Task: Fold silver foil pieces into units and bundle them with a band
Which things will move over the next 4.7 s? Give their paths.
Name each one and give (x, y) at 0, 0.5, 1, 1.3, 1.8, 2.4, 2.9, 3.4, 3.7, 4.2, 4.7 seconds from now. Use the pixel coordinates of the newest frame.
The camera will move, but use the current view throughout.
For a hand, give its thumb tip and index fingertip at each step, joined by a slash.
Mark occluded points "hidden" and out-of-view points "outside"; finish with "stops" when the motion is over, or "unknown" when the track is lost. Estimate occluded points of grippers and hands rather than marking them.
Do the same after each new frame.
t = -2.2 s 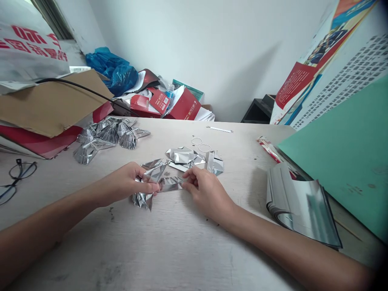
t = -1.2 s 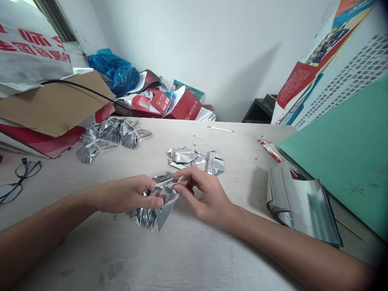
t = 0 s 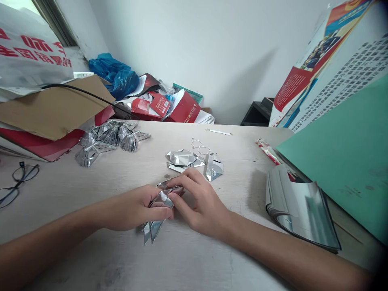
bunch of folded silver foil units: (159, 206) (160, 203) (165, 196) (154, 174) (156, 176) (156, 179) (148, 171) (150, 168) (148, 166) (156, 175) (159, 201)
folded silver foil piece: (213, 167) (213, 167) (213, 167) (201, 166) (195, 174) (183, 190) (179, 177) (182, 174) (181, 168) (183, 176) (181, 192)
right hand: (173, 195)/(168, 189) (173, 205)/(163, 192) (180, 199)/(172, 188) (201, 170)/(204, 151) (211, 183)/(190, 157) (194, 200)/(185, 186) (196, 188)/(191, 183) (196, 175)/(191, 173) (197, 174)/(197, 176) (198, 173)/(194, 171) (189, 186)/(187, 188)

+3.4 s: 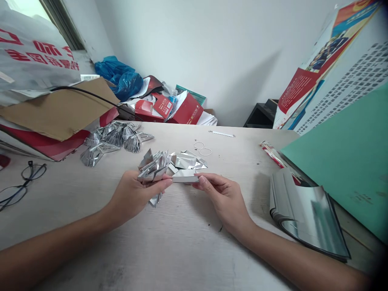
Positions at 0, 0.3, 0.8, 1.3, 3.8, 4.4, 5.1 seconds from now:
bunch of folded silver foil units: (153, 169) (151, 168) (159, 177) (161, 202) (164, 183) (163, 177) (165, 184)
folded silver foil piece: (185, 176) (184, 170) (185, 177) (184, 194) hidden hidden hidden
left hand: (171, 181)/(169, 181) (169, 177)/(166, 176) (176, 189)/(173, 186) (176, 185)/(168, 210) (162, 194)/(162, 197) (171, 191)/(158, 195) unknown
right hand: (199, 178)/(194, 175) (200, 177)/(200, 178) (201, 175)/(197, 173) (192, 188)/(190, 190) (196, 189)/(194, 192) (190, 194)/(194, 196) (191, 194)/(196, 193)

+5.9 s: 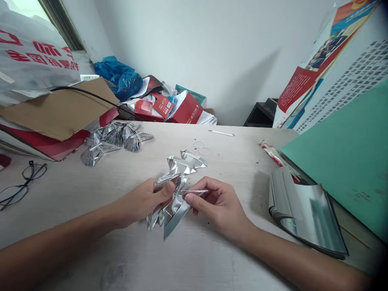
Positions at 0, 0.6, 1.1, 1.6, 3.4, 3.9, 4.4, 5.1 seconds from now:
bunch of folded silver foil units: (165, 200) (174, 203) (166, 196) (167, 176) (167, 179) (164, 174) (158, 191) (169, 203)
folded silver foil piece: (181, 166) (181, 166) (181, 166) (186, 173) (183, 189) (179, 191) (174, 200) (178, 211)
left hand: (175, 183)/(162, 203) (189, 228)/(176, 223) (180, 199)/(173, 211) (156, 186)/(165, 186) (166, 190)/(169, 187) (171, 191)/(162, 193) (174, 190)/(157, 203) (174, 219)/(166, 227)
right hand: (185, 196)/(188, 198) (176, 213)/(188, 218) (193, 192)/(194, 183) (182, 208)/(184, 200) (194, 190)/(190, 184) (193, 193)/(193, 192) (190, 192)/(187, 194) (182, 209)/(181, 210)

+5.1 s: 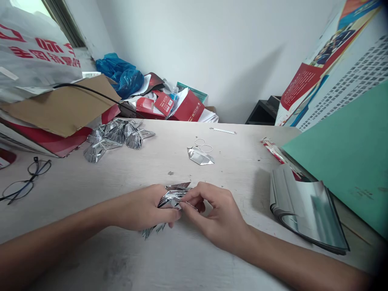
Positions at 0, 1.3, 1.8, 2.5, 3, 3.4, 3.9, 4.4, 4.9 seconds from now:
bunch of folded silver foil units: (172, 199) (165, 170) (176, 177) (177, 184) (172, 181) (172, 181) (174, 176) (167, 168) (171, 176)
folded silver foil piece: (200, 156) (191, 178) (190, 184) (190, 182) (189, 181) (189, 180) (191, 178) (181, 183) (183, 186)
left hand: (177, 214)/(168, 222) (172, 183)/(166, 177) (180, 196)/(173, 187) (169, 187)/(172, 191) (167, 184)/(170, 188) (166, 183)/(166, 187) (168, 183)/(170, 183) (171, 181)/(168, 175) (176, 188)/(169, 186)
right hand: (184, 204)/(183, 206) (191, 191)/(190, 190) (186, 200)/(185, 197) (201, 195)/(188, 194) (203, 187)/(197, 189) (204, 194)/(201, 194) (197, 190)/(194, 191) (194, 184)/(193, 181) (196, 187)/(196, 188)

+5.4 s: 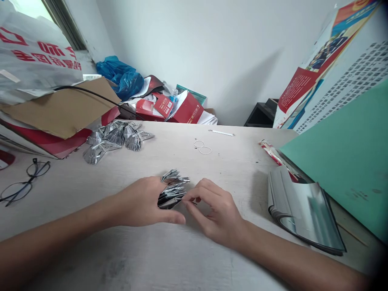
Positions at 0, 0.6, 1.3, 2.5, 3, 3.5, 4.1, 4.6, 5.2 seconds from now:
bunch of folded silver foil units: (173, 190) (179, 201) (177, 215) (182, 200) (186, 197) (183, 198) (183, 201) (179, 196) (181, 196)
left hand: (180, 211)/(169, 204) (169, 215)/(171, 216) (176, 228)/(173, 230) (185, 211)/(188, 192) (176, 200)/(182, 196) (178, 204)/(185, 195) (175, 210)/(187, 193) (180, 204)/(179, 183) (179, 201)/(179, 192)
right hand: (189, 202)/(186, 204) (181, 217)/(178, 206) (181, 229)/(182, 226) (189, 211)/(195, 209) (191, 212)/(193, 206) (178, 209)/(179, 178) (177, 215)/(181, 176) (182, 208)/(184, 189) (180, 209)/(181, 188)

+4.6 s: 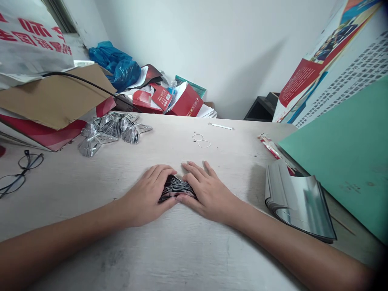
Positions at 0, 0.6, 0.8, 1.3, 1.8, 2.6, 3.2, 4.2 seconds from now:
bunch of folded silver foil units: (178, 188) (180, 189) (180, 184) (176, 185) (177, 182) (182, 185) stops
left hand: (179, 196)/(178, 176) (177, 193)/(177, 185) (176, 188)/(180, 180) (177, 191)/(185, 170) (175, 191)/(179, 176) (177, 187)/(180, 180) (178, 190)/(180, 174) (177, 186)/(179, 162)
right hand: (180, 200)/(182, 181) (178, 201)/(179, 181) (179, 194)/(180, 174) (182, 193)/(173, 169) (183, 193)/(174, 170) (181, 190)/(183, 182) (183, 189)/(184, 180) (182, 193)/(186, 171)

